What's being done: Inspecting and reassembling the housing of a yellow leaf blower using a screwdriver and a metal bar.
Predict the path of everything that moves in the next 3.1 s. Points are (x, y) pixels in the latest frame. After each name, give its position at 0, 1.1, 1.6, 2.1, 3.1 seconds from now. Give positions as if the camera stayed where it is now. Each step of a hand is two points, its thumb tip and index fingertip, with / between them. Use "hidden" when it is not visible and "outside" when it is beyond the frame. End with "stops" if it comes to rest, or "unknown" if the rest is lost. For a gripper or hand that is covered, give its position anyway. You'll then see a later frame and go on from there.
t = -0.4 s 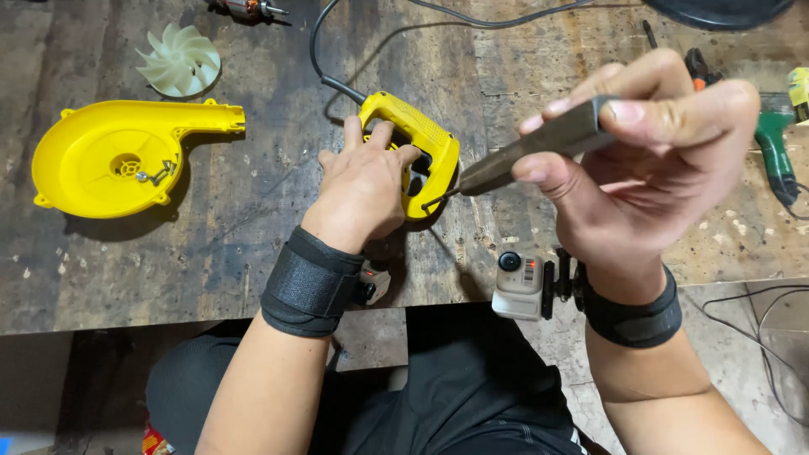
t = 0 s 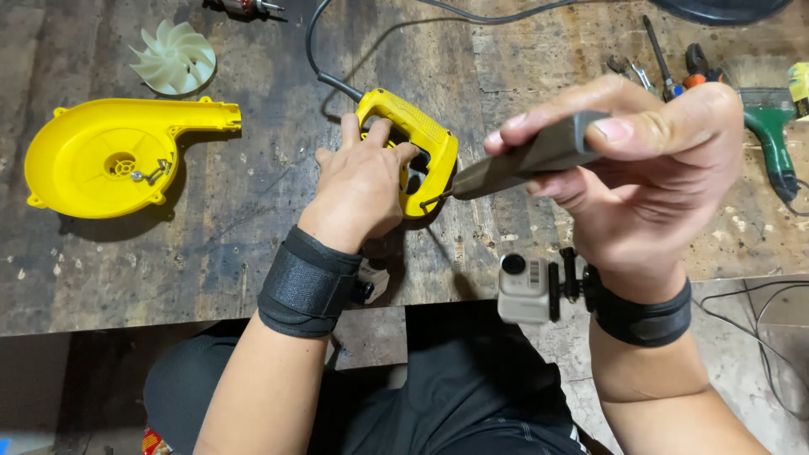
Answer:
right hand: (543, 177)/(598, 137) (520, 158)/(610, 119) (498, 174)/(574, 98) (496, 182)/(586, 112) (511, 182)/(610, 119)

